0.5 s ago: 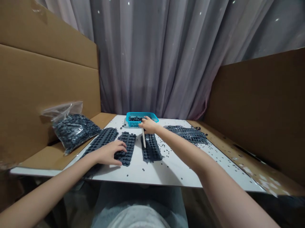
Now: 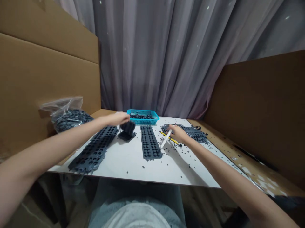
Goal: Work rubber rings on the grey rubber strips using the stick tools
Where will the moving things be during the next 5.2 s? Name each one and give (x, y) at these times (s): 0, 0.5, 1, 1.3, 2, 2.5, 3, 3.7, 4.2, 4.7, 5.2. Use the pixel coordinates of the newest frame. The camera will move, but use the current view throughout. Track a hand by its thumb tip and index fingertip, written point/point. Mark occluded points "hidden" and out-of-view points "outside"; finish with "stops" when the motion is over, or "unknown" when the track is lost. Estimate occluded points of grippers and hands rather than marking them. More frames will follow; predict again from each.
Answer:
grey rubber strip with rings: (127, 130) (129, 133) (123, 146) stops
white stick tool: (166, 139) (162, 169) (178, 146) (171, 154) (176, 159) (177, 164) (180, 158) (171, 146) (169, 151) (174, 140) (186, 138)
left hand: (128, 121)/(127, 124) (127, 131)/(125, 135) (154, 173)/(155, 165) (170, 177)/(167, 164) (167, 176)/(166, 164) (167, 175)/(166, 165) (167, 176)/(165, 166) (166, 175)/(165, 166) (166, 176)/(166, 167) (166, 176)/(166, 168) (155, 144)/(153, 141)
right hand: (166, 133)/(167, 132) (157, 158)/(155, 157) (164, 142)/(158, 141) (163, 154)/(161, 154) (163, 157)/(163, 158) (163, 155)/(159, 155) (167, 147)/(165, 147) (157, 147)/(156, 147) (156, 148)/(155, 148) (167, 136)/(166, 137) (177, 134)/(175, 136)

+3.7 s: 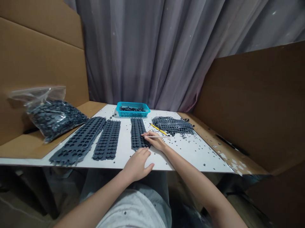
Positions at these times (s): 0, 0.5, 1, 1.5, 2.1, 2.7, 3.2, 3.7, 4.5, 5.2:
white stick tool: (158, 137) (156, 141) (162, 131) (173, 129) (156, 134) (157, 134) (157, 134) (169, 130) (160, 144) (158, 139)
left hand: (152, 163)/(151, 155) (152, 163)/(152, 155) (152, 164)/(152, 157) (143, 135)/(142, 132) (141, 136)/(141, 133) (140, 136)/(141, 133) (139, 134)/(139, 131) (155, 123)/(155, 119) (143, 173)/(151, 154) (142, 172)/(150, 154)
right hand: (144, 137)/(144, 138) (144, 139)/(143, 139) (155, 128)/(155, 128) (165, 125)/(164, 127) (147, 134)/(147, 135) (147, 135)/(147, 136) (146, 136)/(147, 136) (155, 130)/(154, 131) (149, 144)/(149, 145) (150, 138)/(150, 138)

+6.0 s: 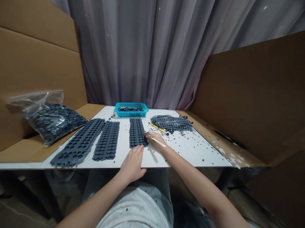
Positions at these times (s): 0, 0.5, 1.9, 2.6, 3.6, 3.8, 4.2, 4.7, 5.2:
white stick tool: (157, 142) (161, 137) (162, 142) (159, 144) (170, 135) (166, 132) (170, 134) (169, 135) (161, 140)
left hand: (142, 166)/(145, 149) (139, 172)/(143, 155) (136, 168)/(142, 159) (136, 168)/(143, 159) (140, 146)/(141, 144) (141, 146)/(142, 145) stops
right hand: (146, 137)/(146, 138) (147, 141)/(147, 141) (149, 140)/(148, 141) (148, 138)/(148, 139) (160, 130)/(162, 133) (157, 131)/(158, 134) (154, 134)/(154, 136) (158, 132)/(158, 134) (148, 145)/(148, 145)

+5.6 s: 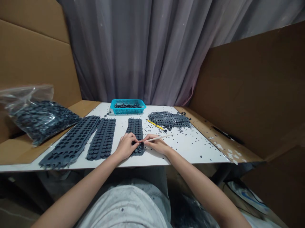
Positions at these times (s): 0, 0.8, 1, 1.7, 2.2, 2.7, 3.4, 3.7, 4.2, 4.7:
white stick tool: (156, 138) (153, 138) (153, 140) (155, 132) (154, 136) (154, 139) (153, 132) (153, 132) (154, 129) (152, 130)
left hand: (138, 143)/(139, 144) (138, 166)/(142, 152) (136, 166)/(142, 152) stops
right hand: (144, 142)/(143, 143) (142, 139)/(142, 140) (142, 140)/(141, 141) (145, 130)/(144, 131) (142, 137)/(142, 138) (142, 135)/(141, 136) (142, 133)/(141, 134) (144, 128)/(144, 129) (141, 130)/(142, 131) (143, 127)/(143, 128)

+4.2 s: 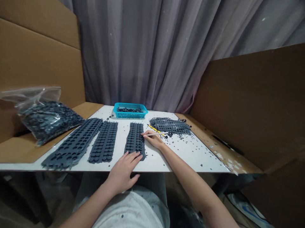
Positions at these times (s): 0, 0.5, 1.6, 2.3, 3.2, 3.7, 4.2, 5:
white stick tool: (155, 134) (154, 135) (155, 131) (152, 133) (153, 131) (153, 127) (153, 123) (154, 123)
right hand: (144, 135)/(143, 136) (145, 132)/(145, 133) (146, 129)/(145, 130) (143, 132)/(142, 132) (143, 129)/(142, 129) (143, 128)/(142, 129) (144, 124)/(143, 125) (144, 123)/(144, 121)

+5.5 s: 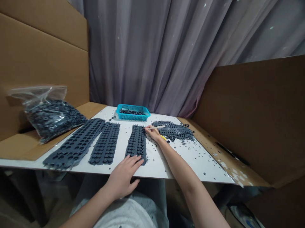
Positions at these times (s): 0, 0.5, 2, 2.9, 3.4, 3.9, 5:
grey rubber strip with rings: (137, 142) (137, 142) (137, 142) (138, 143) (135, 145) (136, 145) (136, 149)
white stick tool: (156, 127) (154, 126) hidden (172, 124) (174, 131) (171, 139) (171, 153)

